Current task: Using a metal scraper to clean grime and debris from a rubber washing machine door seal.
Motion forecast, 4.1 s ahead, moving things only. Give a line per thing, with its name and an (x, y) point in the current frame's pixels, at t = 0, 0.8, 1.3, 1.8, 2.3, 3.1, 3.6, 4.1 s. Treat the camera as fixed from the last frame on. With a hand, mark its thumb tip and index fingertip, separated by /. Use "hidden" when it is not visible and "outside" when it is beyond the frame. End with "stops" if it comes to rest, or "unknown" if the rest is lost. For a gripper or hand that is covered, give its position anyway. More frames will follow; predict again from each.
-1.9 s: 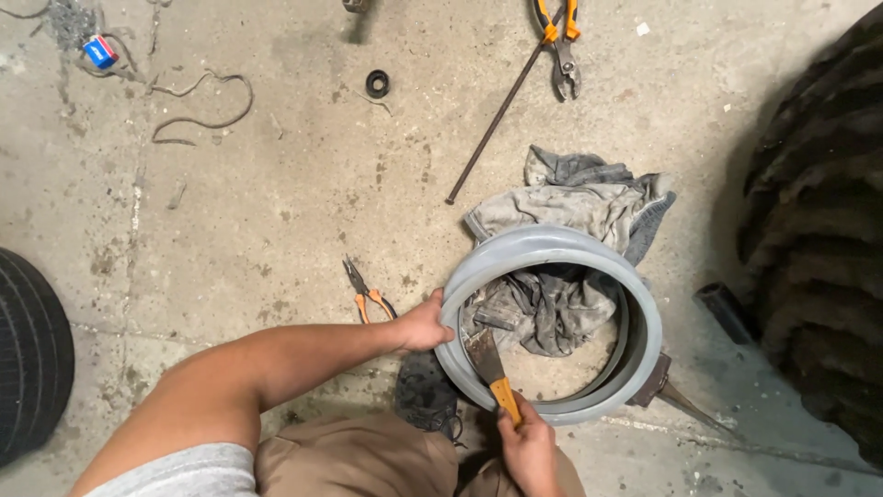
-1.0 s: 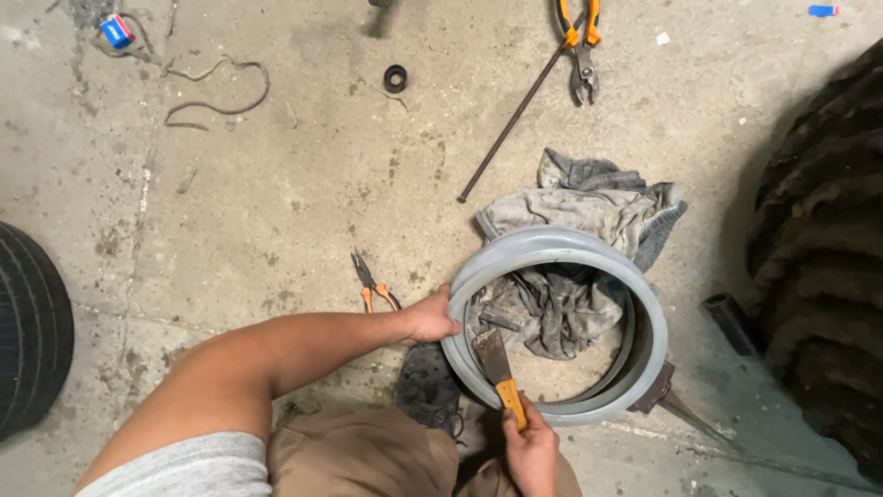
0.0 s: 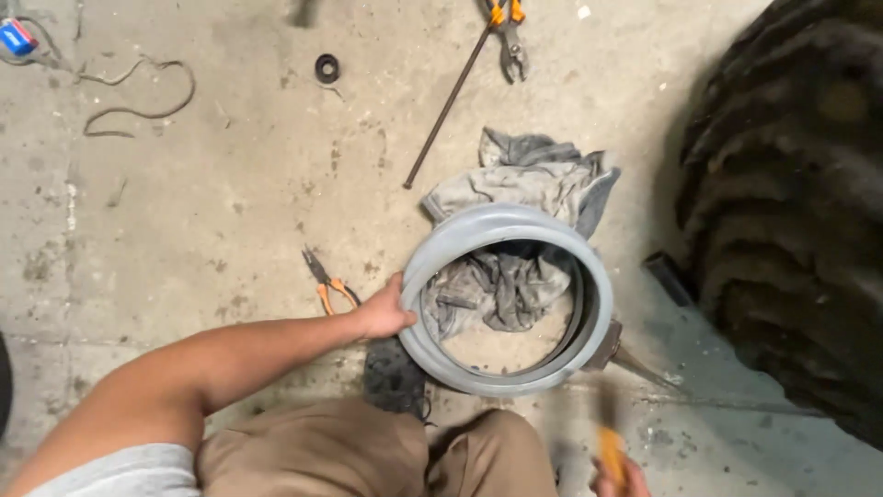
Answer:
gray rubber door seal: (506, 300) (506, 305) (504, 308) (502, 310) (499, 312) (494, 306) (498, 318) (510, 301)
metal scraper with orange handle: (610, 432) (473, 364) (464, 373) (460, 373) (455, 378) (456, 366) hidden hidden
right hand: (590, 466)/(597, 447) (490, 398)/(491, 375) (476, 406)/(478, 390) (472, 412)/(475, 392) (458, 411)/(457, 394) (466, 396)/(459, 387) (689, 394)/(691, 390) unknown

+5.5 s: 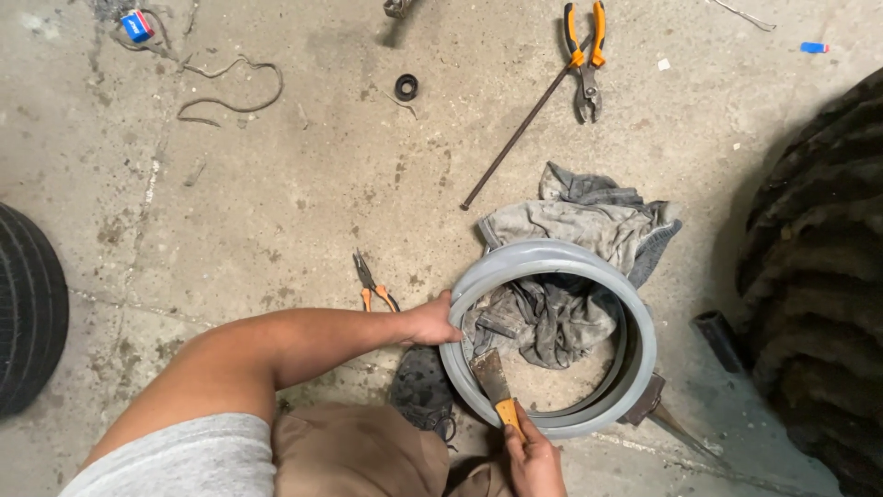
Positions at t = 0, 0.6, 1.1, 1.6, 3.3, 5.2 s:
gray rubber door seal: (548, 337) (547, 336) (544, 337) (544, 334) (559, 328) (549, 299)
metal scraper with orange handle: (502, 398) (498, 398) (492, 396) (485, 394) (561, 421) hidden
left hand: (455, 339)/(453, 302) (454, 340)/(451, 305) (453, 337)/(450, 304) (453, 334)/(448, 300) (450, 337)/(457, 275) (460, 317)/(451, 276)
right hand: (509, 434)/(515, 411) (506, 429)/(513, 407) (497, 424)/(496, 407) (486, 424)/(499, 403) (573, 466)/(579, 434) unknown

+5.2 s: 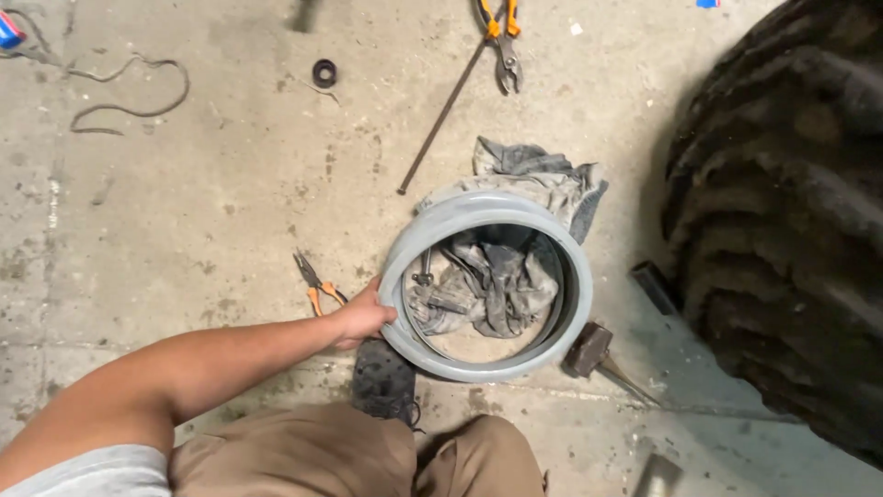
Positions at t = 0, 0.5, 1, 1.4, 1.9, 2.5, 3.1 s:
gray rubber door seal: (486, 286) (482, 273) (485, 297) (492, 287) (493, 301) (496, 306) (502, 308)
metal scraper with orange handle: hidden hidden (512, 409) (453, 325) (435, 303) (431, 292) (453, 298)
left hand: (399, 315)/(387, 275) (396, 309)/(395, 271) (391, 331)/(389, 290) (396, 310)/(404, 265) (407, 282)/(421, 266) (411, 284)/(419, 268) (418, 279)/(429, 269)

